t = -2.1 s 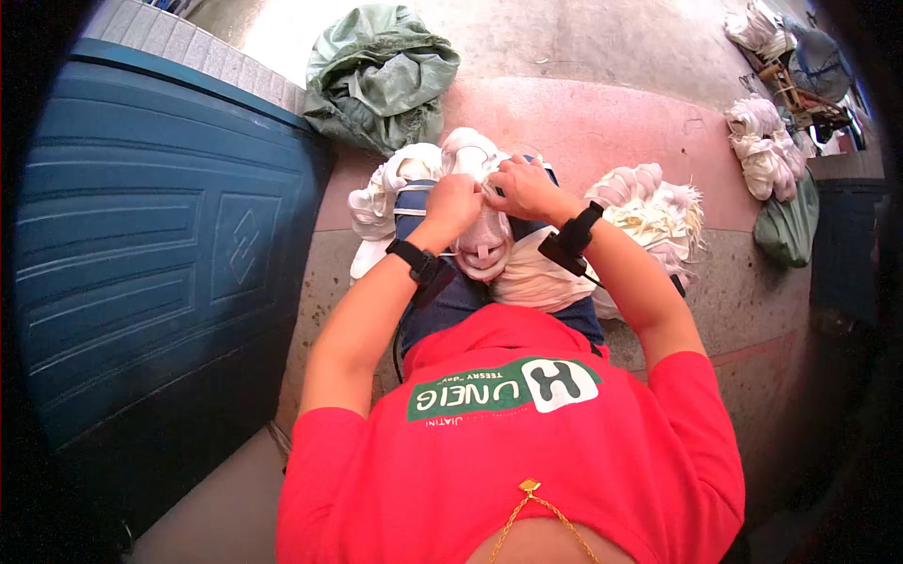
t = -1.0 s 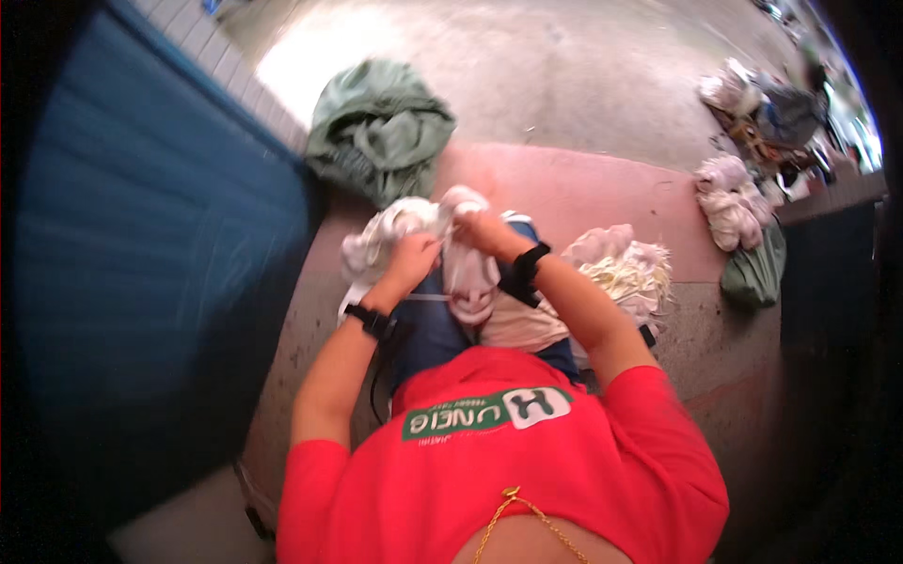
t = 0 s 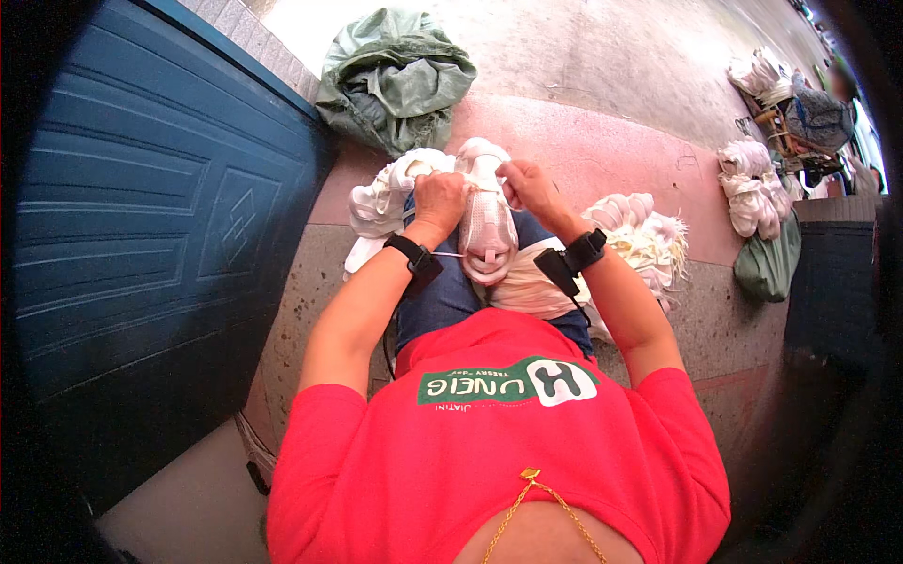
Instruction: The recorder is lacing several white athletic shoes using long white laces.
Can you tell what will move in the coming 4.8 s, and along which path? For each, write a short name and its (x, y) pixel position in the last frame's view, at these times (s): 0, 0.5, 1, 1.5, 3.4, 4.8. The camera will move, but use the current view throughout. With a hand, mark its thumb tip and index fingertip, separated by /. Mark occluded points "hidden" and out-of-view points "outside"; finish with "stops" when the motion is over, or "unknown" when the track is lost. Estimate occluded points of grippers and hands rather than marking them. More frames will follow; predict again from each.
left hand: (469, 189)/(461, 189) (468, 197)/(465, 193) (484, 230)/(485, 221) (487, 182)/(488, 185) (499, 182)/(500, 176) (487, 168)/(494, 158)
right hand: (504, 162)/(499, 183) (474, 202)/(483, 206) (508, 251)/(514, 253) (507, 179)/(493, 186) unknown

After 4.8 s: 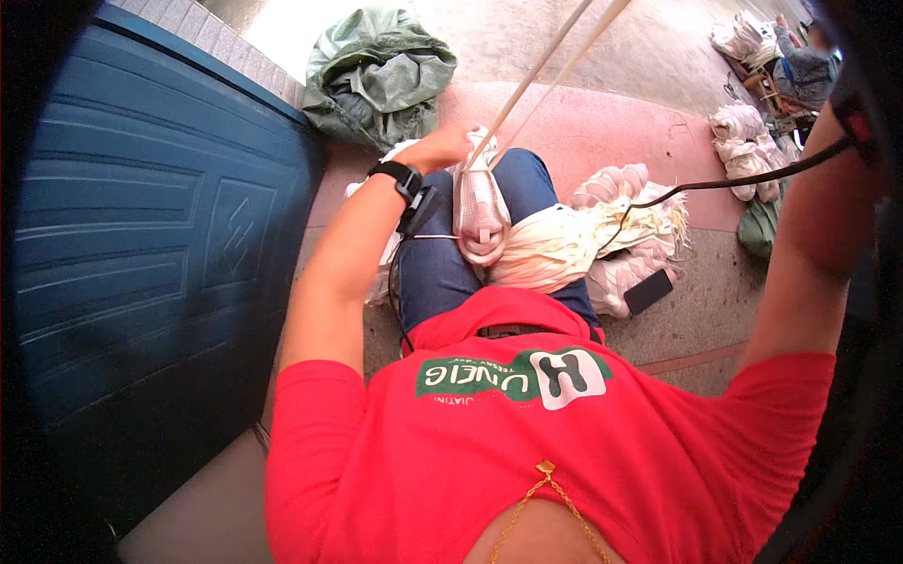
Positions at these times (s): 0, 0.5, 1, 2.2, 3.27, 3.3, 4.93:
white and pale pink athletic shoe: (478, 200) (485, 199) (493, 189) (484, 193) stops
long white shoelace: hidden (526, 73) (497, 159) (478, 176) (480, 175) (480, 175) (495, 170)
left hand: (483, 150)/(489, 139) (498, 172)/(501, 150) (189, 135)/(192, 143) (454, 187)/(449, 190) (466, 192)/(457, 191) (466, 192)/(457, 191) (459, 170)/(460, 161)

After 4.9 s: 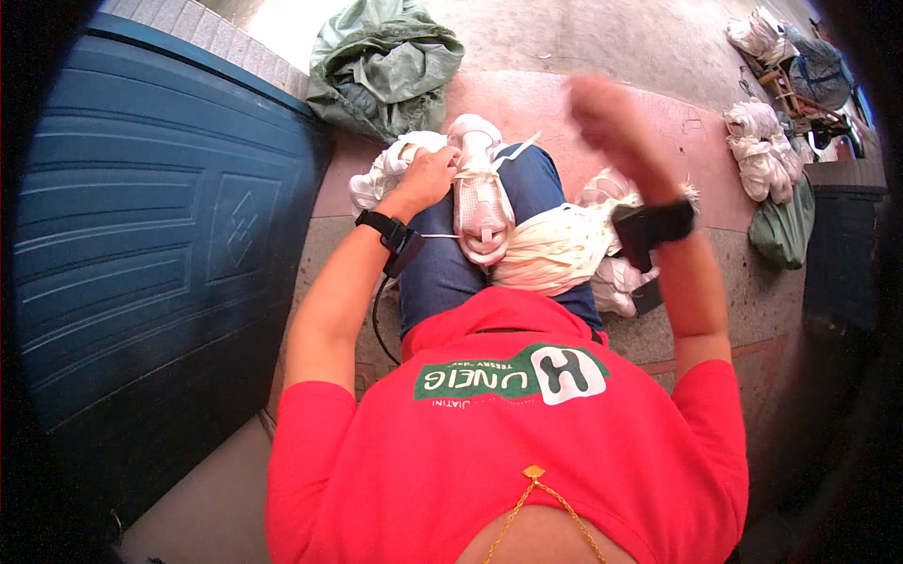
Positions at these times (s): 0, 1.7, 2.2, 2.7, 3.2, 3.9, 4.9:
long white shoelace: (490, 168) (572, 115) (551, 123) (470, 179) (477, 186) stops
left hand: (453, 166)/(454, 156) (486, 156)/(481, 153) (478, 160)/(475, 157) (227, 114)/(233, 113) (392, 175)/(400, 176) (448, 190)/(446, 194) (454, 200)/(447, 201)

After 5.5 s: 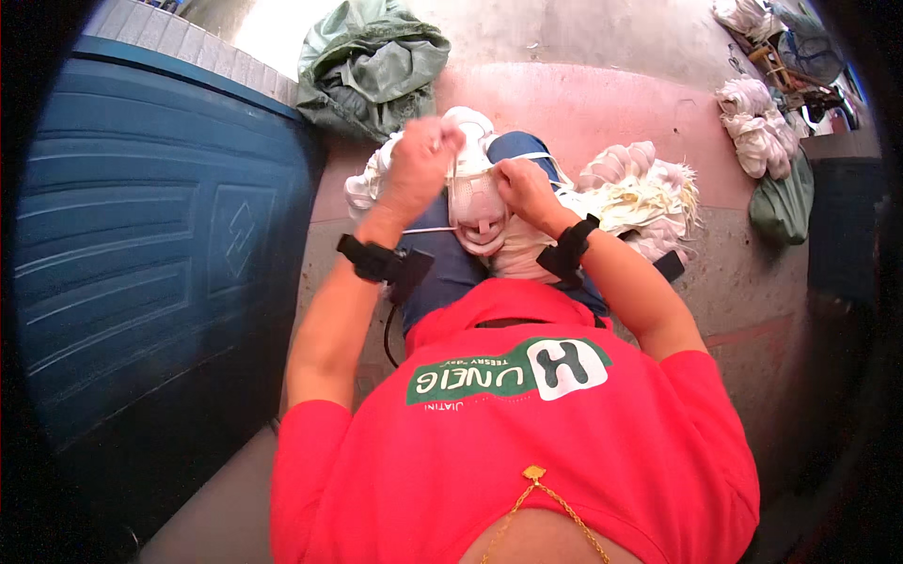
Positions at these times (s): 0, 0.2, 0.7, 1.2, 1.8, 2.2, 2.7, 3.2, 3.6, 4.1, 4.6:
long white shoelace: (474, 172) (468, 172) (491, 159) (478, 166) (473, 170) (498, 174) (477, 167) (466, 172) (462, 177) (460, 178) (482, 175)
left hand: (450, 146)/(453, 145) (457, 158)/(461, 157) (456, 189)/(452, 189) (465, 183)/(462, 177) (468, 181)/(463, 167) (487, 163)/(481, 165) (461, 160)/(464, 168) (443, 177)/(441, 152) (421, 199)/(424, 173) (404, 167)/(400, 174) (454, 204)/(447, 201)
right hand: (497, 175)/(499, 178) (490, 183)/(490, 184) (527, 64)/(526, 70) (485, 182)/(483, 164) (482, 182)/(477, 164) (516, 149)/(516, 157) (489, 182)/(494, 185) (479, 178)/(473, 171) (486, 172)/(482, 167) (519, 152)/(508, 148) (522, 152)/(513, 163)

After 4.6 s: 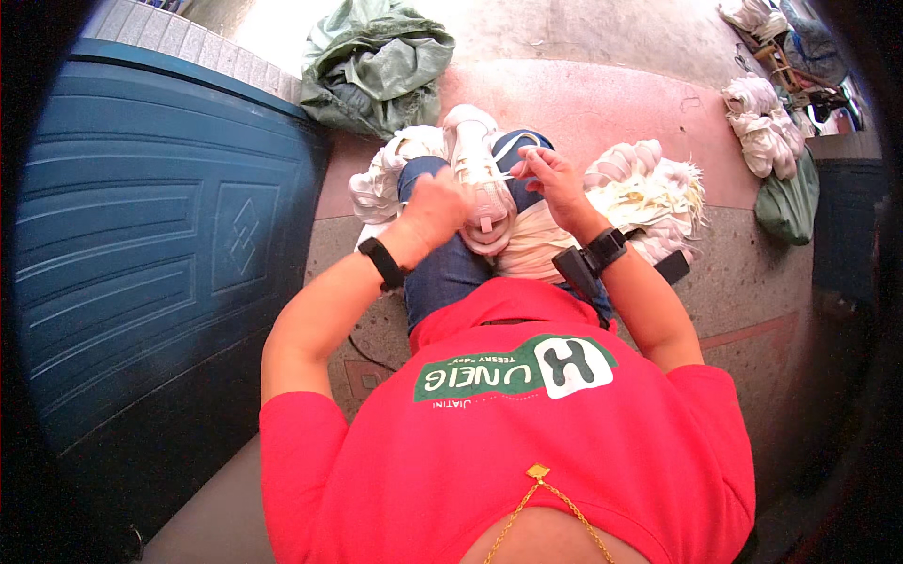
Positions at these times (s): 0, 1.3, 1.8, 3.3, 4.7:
left hand: (460, 202)/(454, 199) (460, 170)/(465, 158) (452, 183)/(448, 174) (351, 272)/(355, 245) (442, 198)/(447, 191)
right hand: (529, 151)/(521, 162) (740, 156)/(737, 152) (597, 109)/(593, 108) (631, 103)/(619, 104) (513, 187)/(517, 188)

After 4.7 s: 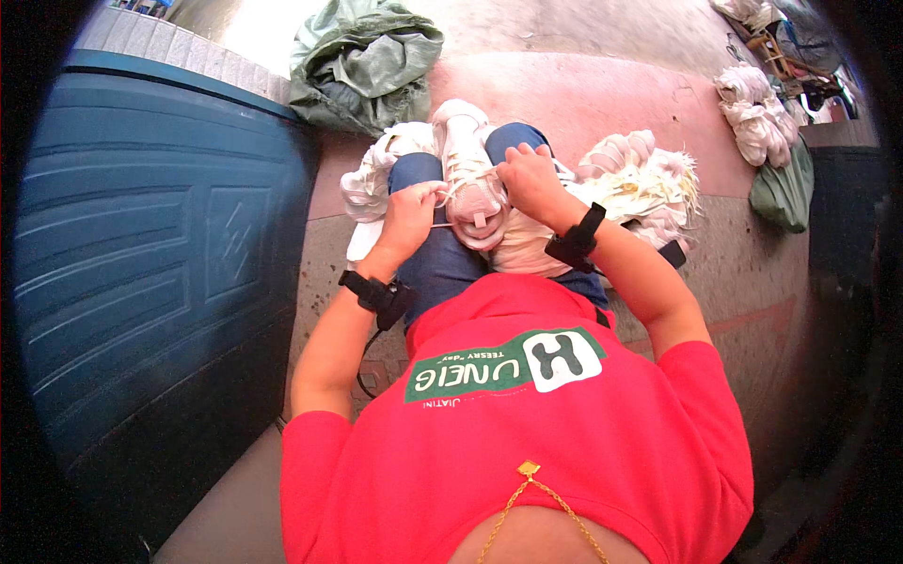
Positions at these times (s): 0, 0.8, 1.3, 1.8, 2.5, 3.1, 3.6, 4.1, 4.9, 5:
long white shoelace: (473, 178) (472, 174) (473, 171) (476, 173) (497, 165) (478, 157) (502, 170) (452, 181) stops
left hand: (436, 192)/(441, 185) (435, 190)/(434, 192) (445, 186)/(439, 191) (455, 197)/(446, 198) (498, 150)/(499, 129) (485, 140)/(484, 122) (461, 182)/(459, 175) (418, 190)/(414, 192) (440, 187)/(439, 187) (442, 190)/(440, 189)
right hand: (508, 180)/(512, 181) (506, 177)/(515, 178) (506, 176)/(516, 181) (498, 187)/(513, 186) (503, 189)/(498, 180) (497, 147)/(489, 143) (755, 31)/(750, 15) (471, 196)/(473, 202) (460, 195)/(458, 203) (461, 195)/(458, 202)

